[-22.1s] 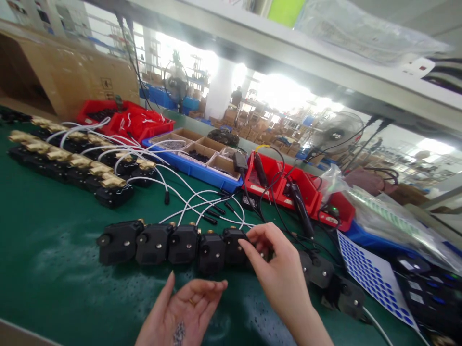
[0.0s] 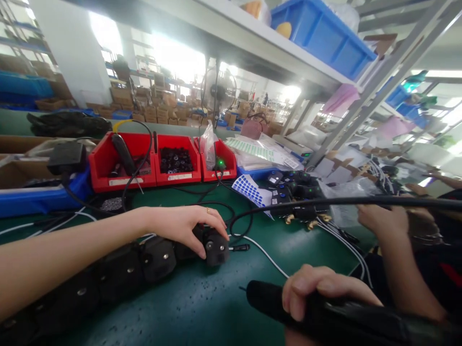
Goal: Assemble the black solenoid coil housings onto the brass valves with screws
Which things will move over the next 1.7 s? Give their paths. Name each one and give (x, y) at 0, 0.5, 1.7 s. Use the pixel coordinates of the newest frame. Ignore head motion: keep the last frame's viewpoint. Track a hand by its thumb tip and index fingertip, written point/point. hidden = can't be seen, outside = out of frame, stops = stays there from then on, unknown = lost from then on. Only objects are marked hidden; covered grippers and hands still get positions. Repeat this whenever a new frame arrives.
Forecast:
black electric screwdriver: (339, 318) (301, 266) (328, 272)
black solenoid housing with white cable: (215, 248) (218, 245) (226, 244)
left hand: (206, 262)/(230, 243) (215, 255)/(225, 251) (216, 253)/(228, 249)
right hand: (355, 308)/(314, 285) (328, 281)/(276, 254) (353, 298)/(297, 284)

